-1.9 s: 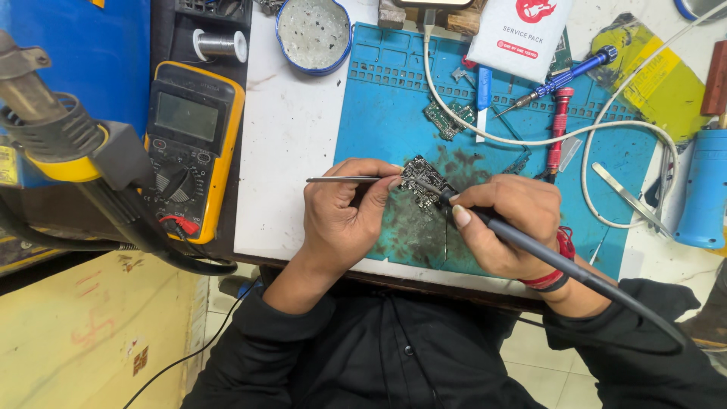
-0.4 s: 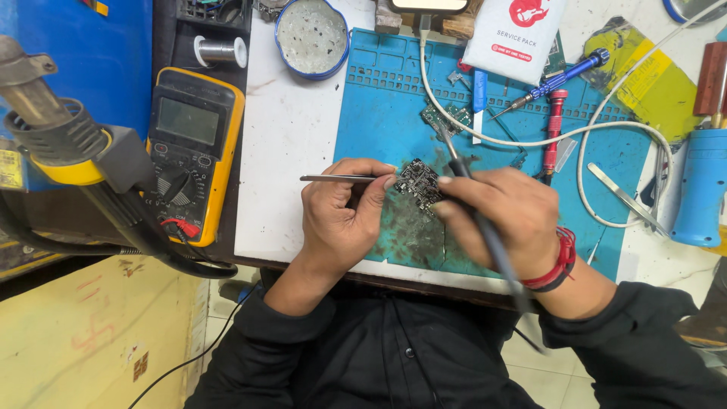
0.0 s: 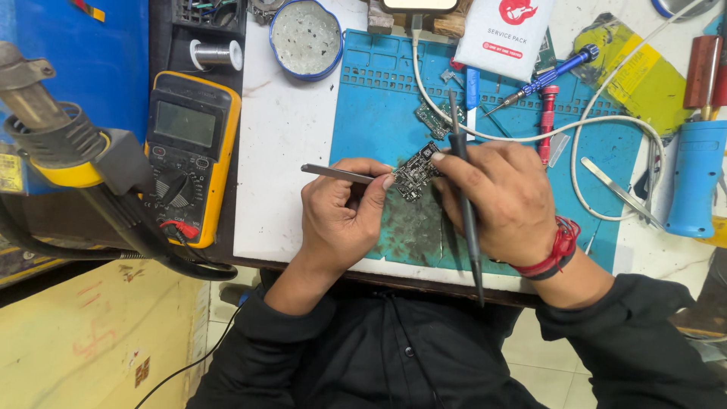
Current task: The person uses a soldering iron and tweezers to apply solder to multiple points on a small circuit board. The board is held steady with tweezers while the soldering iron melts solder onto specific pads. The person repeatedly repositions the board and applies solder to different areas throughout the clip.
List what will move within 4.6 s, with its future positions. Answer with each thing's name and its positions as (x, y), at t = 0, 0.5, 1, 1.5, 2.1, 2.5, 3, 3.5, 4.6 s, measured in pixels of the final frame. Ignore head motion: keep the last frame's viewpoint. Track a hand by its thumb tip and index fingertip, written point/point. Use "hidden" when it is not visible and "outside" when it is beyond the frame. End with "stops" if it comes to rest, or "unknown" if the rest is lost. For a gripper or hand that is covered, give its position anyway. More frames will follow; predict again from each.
dark grey soldering iron: (467, 202) (463, 216) (523, 199) (509, 218) (507, 218) (508, 221) (509, 222) (510, 219) (511, 228)
right hand: (442, 187)/(440, 156) (436, 192)/(433, 170) (474, 181)/(480, 172) (449, 199)/(456, 192) (450, 199)/(457, 193) (450, 201)/(459, 195) (451, 203)/(458, 195) (451, 202)/(457, 195) (455, 205)/(463, 201)

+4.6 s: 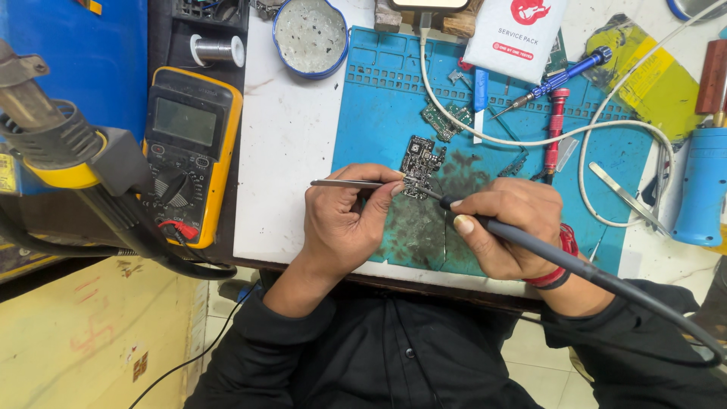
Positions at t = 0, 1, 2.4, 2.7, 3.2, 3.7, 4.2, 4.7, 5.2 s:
dark grey soldering iron: (515, 235) (516, 235) (451, 222) (434, 227) (465, 200) (514, 182) (511, 191) (502, 181) (498, 179)
long steel tweezers: (362, 184) (363, 185) (331, 180) (287, 114) (362, 62) (371, 85) (366, 65) stops
small black circuit board: (421, 168) (421, 168) (402, 171) (394, 173) (401, 164) stops
left hand: (399, 181)/(396, 176) (400, 182)/(398, 178) (374, 180)/(373, 170) (333, 118)/(334, 109) (393, 85)/(392, 79) (396, 118)/(399, 111) (397, 97)/(396, 94) stops
right hand: (457, 210)/(466, 206) (457, 213)/(465, 207) (441, 203)/(423, 177) (413, 209)/(413, 181) (428, 194)/(448, 158) (485, 169)/(507, 143) (465, 166)/(476, 153) (447, 173)/(464, 158) (443, 173)/(460, 155)

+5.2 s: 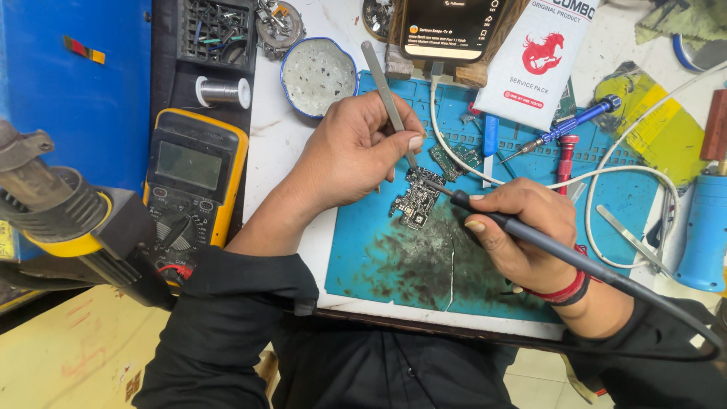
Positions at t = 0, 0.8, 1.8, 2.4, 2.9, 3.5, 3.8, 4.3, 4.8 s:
dark grey soldering iron: (523, 229) (521, 232) (519, 230) (524, 226) (526, 224) (527, 222) (526, 219) (525, 220) (527, 212)
right hand: (465, 220)/(483, 202) (464, 220)/(482, 202) (463, 218)/(479, 200) (468, 210)/(482, 196) (470, 206)/(484, 193) (473, 204)/(488, 192) (472, 204)/(486, 191) (472, 204)/(487, 188) (472, 201)/(487, 185)

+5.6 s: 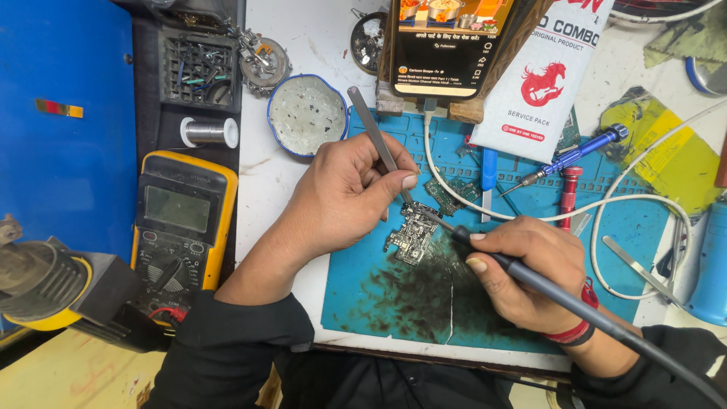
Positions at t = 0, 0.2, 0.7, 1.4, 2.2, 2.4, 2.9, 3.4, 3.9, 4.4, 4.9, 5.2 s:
dark grey soldering iron: (521, 272) (526, 283) (508, 297) (506, 296) (505, 296) (505, 300) (504, 298) (501, 293) (501, 291) (500, 287) stops
long steel tweezers: (381, 147) (379, 146) (381, 148) (382, 147) (379, 146) (379, 146) (378, 144) (374, 139) (374, 137) (374, 134) stops
left hand: (411, 178)/(406, 177) (410, 176)/(407, 173) (413, 177)/(407, 176) (414, 177)/(408, 176) (411, 177)/(406, 176) (412, 177)/(406, 176) (410, 176)/(405, 175) (407, 169)/(404, 167) (406, 168)/(402, 165) (405, 164)/(400, 162) stops
right hand: (467, 256)/(482, 241) (471, 262)/(486, 249) (452, 268)/(470, 252) (449, 268)/(467, 250) (447, 266)/(467, 251) (449, 268)/(467, 253) (447, 269)/(465, 253) (444, 265)/(462, 248) (445, 262)/(462, 245) (445, 258)/(461, 241) stops

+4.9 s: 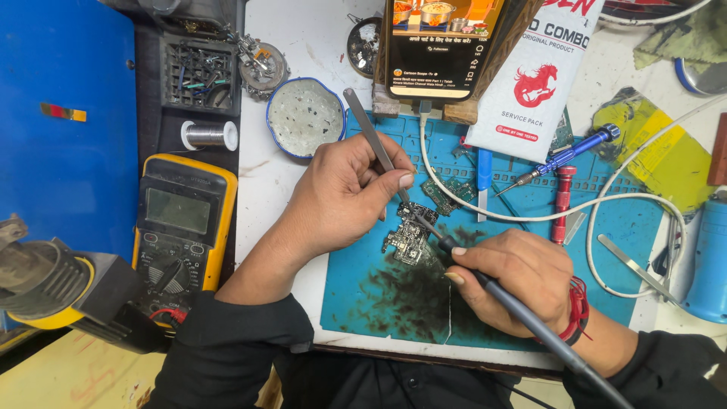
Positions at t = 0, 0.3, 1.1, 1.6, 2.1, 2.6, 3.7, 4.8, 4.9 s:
dark grey soldering iron: (502, 297) (504, 294) (502, 295) (504, 292) (504, 293) (500, 296) (463, 248) (516, 251) (527, 268)
long steel tweezers: (377, 147) (377, 144) (377, 143) (377, 145) (377, 146) (377, 149) (373, 131) (365, 117) (365, 116)
small black circuit board: (410, 234) (410, 234) (410, 234) (410, 234) (410, 234) (410, 234) (409, 223) (427, 204) (427, 204)
left hand: (408, 177)/(403, 175) (409, 176)/(404, 175) (408, 173)/(403, 173) (409, 176)/(403, 175) (409, 176)/(403, 175) (407, 179)/(402, 178) (406, 160)/(400, 156) (398, 146)/(393, 144) (398, 146)/(394, 144)
right hand: (449, 267)/(464, 252) (449, 264)/(465, 249) (448, 264)/(462, 250) (450, 263)/(465, 248) (450, 262)/(466, 248) (448, 265)/(463, 251) (415, 261)/(451, 211) (478, 224)/(497, 199) (479, 236)/(492, 219)

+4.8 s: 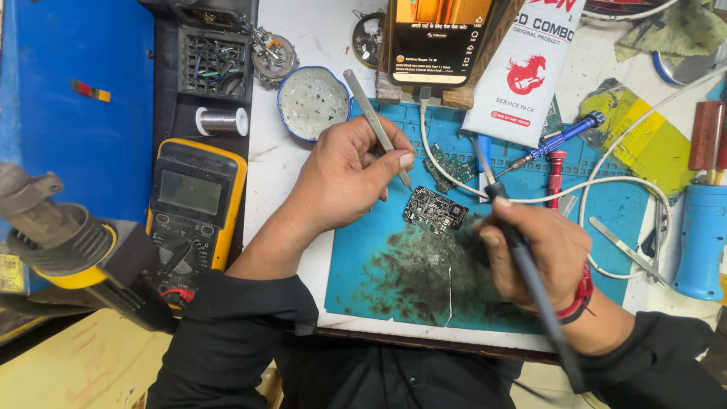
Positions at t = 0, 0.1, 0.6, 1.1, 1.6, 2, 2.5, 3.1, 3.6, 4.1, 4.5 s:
dark grey soldering iron: (519, 250) (530, 265) (515, 275) (508, 273) (515, 267) stops
right hand: (483, 226)/(500, 203) (484, 237)/(496, 221) (470, 247)/(473, 235) (463, 247)/(468, 233) (473, 238)/(477, 228) stops

